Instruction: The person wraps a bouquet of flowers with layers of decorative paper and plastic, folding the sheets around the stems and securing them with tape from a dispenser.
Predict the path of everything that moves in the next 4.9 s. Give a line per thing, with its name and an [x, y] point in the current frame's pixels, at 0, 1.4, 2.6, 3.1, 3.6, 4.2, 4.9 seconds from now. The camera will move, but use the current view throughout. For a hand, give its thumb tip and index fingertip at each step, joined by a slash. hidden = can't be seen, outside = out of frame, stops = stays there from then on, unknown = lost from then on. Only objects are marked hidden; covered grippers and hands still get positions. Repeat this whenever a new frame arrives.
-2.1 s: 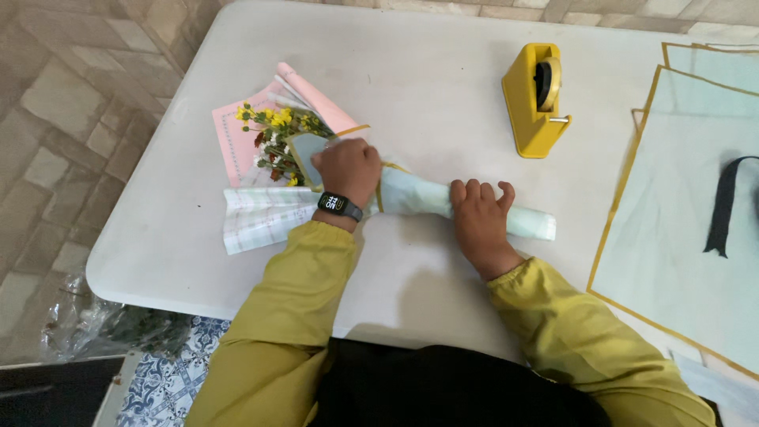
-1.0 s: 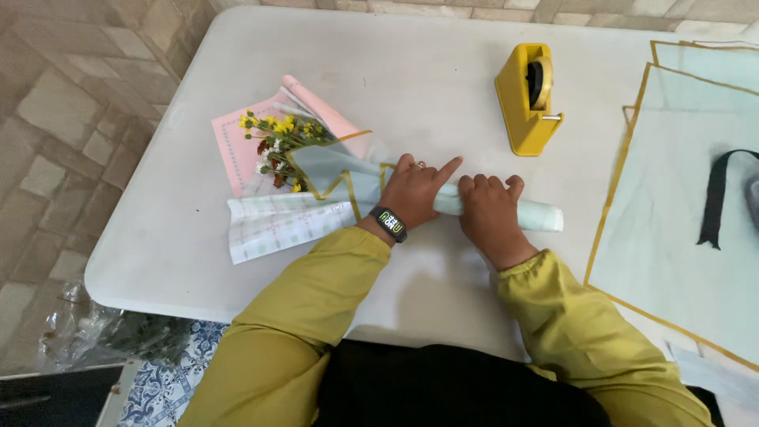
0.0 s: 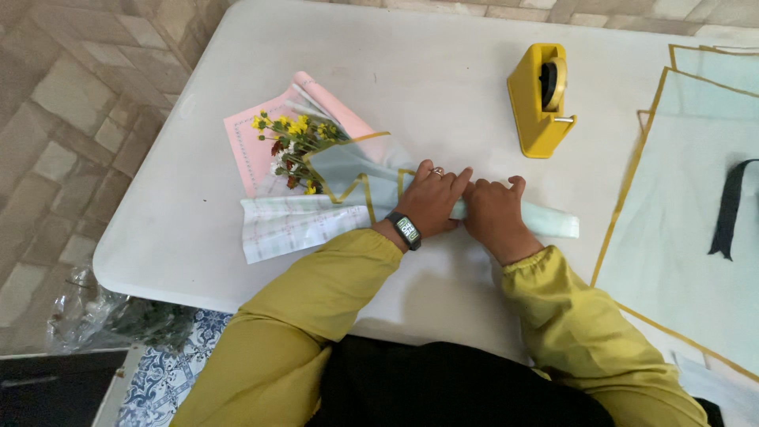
wrapped flower bouquet: [387, 190] [391, 184] [430, 152] [427, 151] stops
left hand: [457, 222]/[468, 170] [464, 229]/[497, 181] [459, 193]/[451, 190] [462, 205]/[448, 194] [466, 203]/[458, 187] [458, 201]/[452, 189] [460, 198]/[457, 190]
right hand: [472, 213]/[470, 200] [456, 235]/[462, 212] [451, 194]/[457, 183] [448, 145]/[447, 148] [447, 170]/[460, 175] [446, 189]/[438, 195] [455, 193]/[462, 200]

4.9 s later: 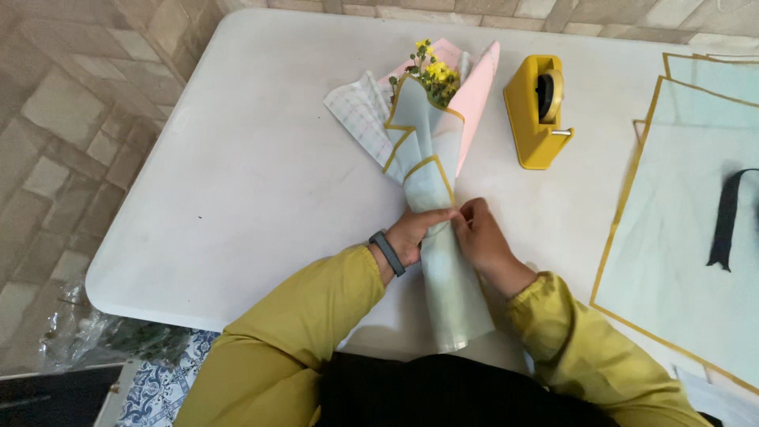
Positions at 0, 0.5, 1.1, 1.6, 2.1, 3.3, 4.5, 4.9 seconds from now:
wrapped flower bouquet: [422, 164] [423, 161] [418, 155] [421, 149] [416, 145] [405, 153] [413, 147] [414, 151]
left hand: [460, 212]/[456, 203] [462, 202]/[462, 213] [439, 181]/[444, 203] [427, 174]/[443, 191] [418, 171]/[440, 181] [418, 174]/[432, 193] [446, 195]/[455, 203] [449, 207]/[444, 216]
right hand: [454, 207]/[462, 213] [411, 274]/[442, 230] [417, 265]/[441, 223] [414, 278]/[444, 217] [411, 278]/[431, 232] [408, 275]/[430, 249] [427, 260]/[427, 255] [418, 263]/[422, 262]

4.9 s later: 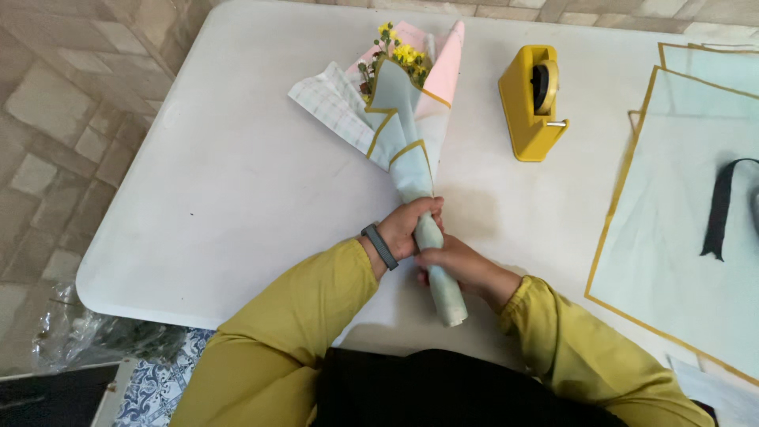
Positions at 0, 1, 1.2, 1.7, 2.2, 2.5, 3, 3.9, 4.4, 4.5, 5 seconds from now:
left hand: [443, 202]/[438, 211] [445, 210]/[445, 205] [445, 210]/[446, 204] [446, 210]/[446, 203] [445, 209]/[445, 202] [444, 192]/[445, 200] [436, 185]/[441, 202] [423, 173]/[439, 196] [415, 168]/[437, 183] [416, 170]/[436, 185] [430, 181]/[447, 202]
right hand: [412, 258]/[417, 257] [556, 103]/[551, 114] [568, 98]/[555, 108] [563, 142]/[559, 150] [556, 155]/[555, 158] [467, 192]/[461, 194] [437, 196]/[437, 200] [445, 197]/[444, 201] [448, 194]/[442, 195] [443, 193]/[442, 195] [430, 199]/[431, 202]

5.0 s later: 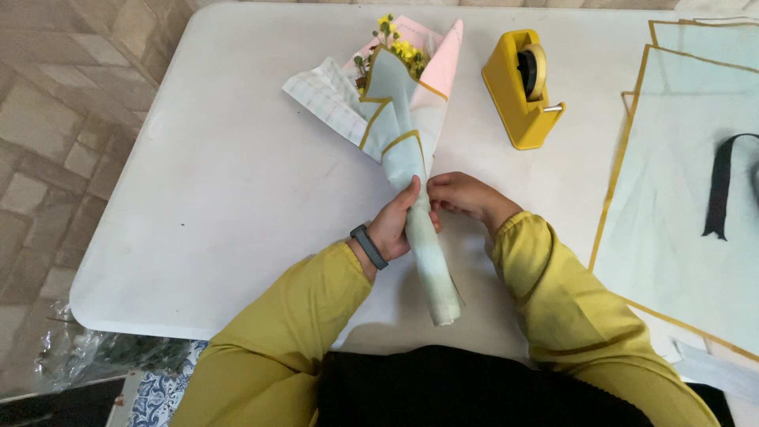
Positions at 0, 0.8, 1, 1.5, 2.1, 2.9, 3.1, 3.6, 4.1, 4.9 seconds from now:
wrapped flower bouquet: [401, 138] [401, 139] [400, 138] [405, 138] [406, 138] [406, 135] [405, 133] [406, 135] [411, 133] [399, 121]
left hand: [419, 177]/[438, 197] [421, 175]/[439, 192] [419, 175]/[431, 194] [419, 171]/[435, 203] [423, 172]/[437, 206] [390, 172]/[433, 199] [395, 178]/[433, 196] [398, 188]/[414, 195] [415, 188]/[427, 183] [397, 174]/[412, 182]
right hand: [422, 195]/[422, 198] [415, 177]/[411, 202] [410, 176]/[410, 206] [562, 84]/[575, 87] [566, 82]/[550, 97] [549, 135]/[542, 143] [541, 144]/[531, 156] [538, 167]/[541, 176] [411, 185]/[411, 188] [435, 180]/[433, 190]

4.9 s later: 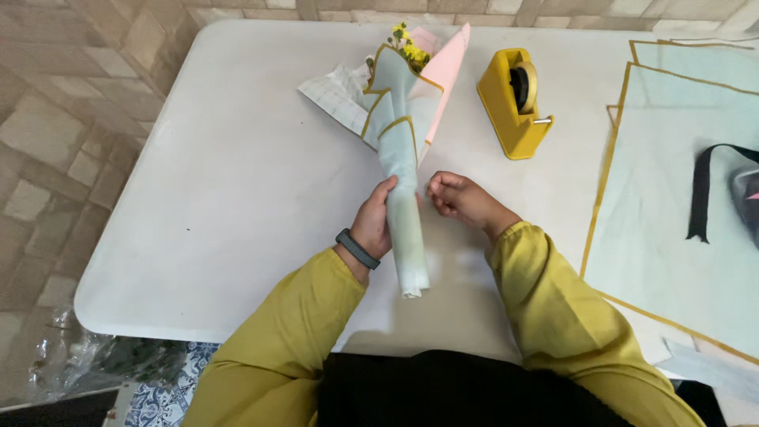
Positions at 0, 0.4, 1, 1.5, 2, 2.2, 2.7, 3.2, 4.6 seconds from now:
wrapped flower bouquet: [397, 128] [400, 128] [405, 131] [407, 131] [410, 133] [413, 135] [418, 142] [420, 146] [390, 157]
left hand: [396, 178]/[410, 187] [398, 176]/[417, 189] [406, 174]/[426, 188] [406, 182]/[423, 194] [411, 182]/[420, 193] [413, 188]/[418, 194] [428, 193]/[425, 194] [437, 208]/[399, 191] [446, 233]/[465, 178]
right hand: [432, 185]/[430, 194] [414, 188]/[408, 188] [414, 190]/[401, 185] [415, 195]/[405, 195] [421, 189]/[421, 182] [421, 193]/[421, 194] [431, 201]/[429, 202] [423, 190]/[425, 207] [470, 217]/[463, 186]

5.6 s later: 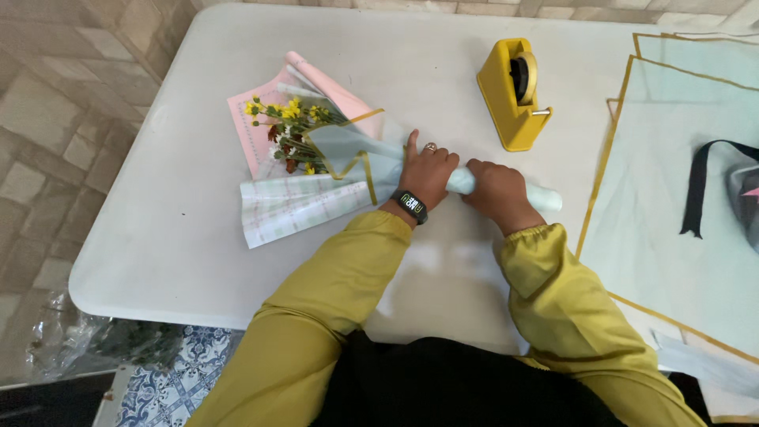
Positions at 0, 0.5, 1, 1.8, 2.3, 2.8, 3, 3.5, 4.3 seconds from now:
wrapped flower bouquet: [382, 161] [381, 151] [395, 153] [478, 163] [488, 164] [485, 163] [487, 163] [483, 156] [406, 150]
left hand: [441, 187]/[450, 164] [445, 186]/[446, 147] [451, 188]/[470, 144] [284, 141]/[251, 130] [314, 139]/[302, 127] [404, 259]/[381, 196] [389, 239]/[386, 201] [365, 202]/[373, 187] [387, 174]/[379, 140]
right hand: [465, 193]/[470, 173] [495, 192]/[496, 169] [513, 174]/[511, 160] [577, 177]/[587, 158] [595, 168]/[597, 151] [594, 176]/[594, 155] [596, 171]/[596, 154] [596, 176]/[590, 156] [477, 246]/[495, 198]

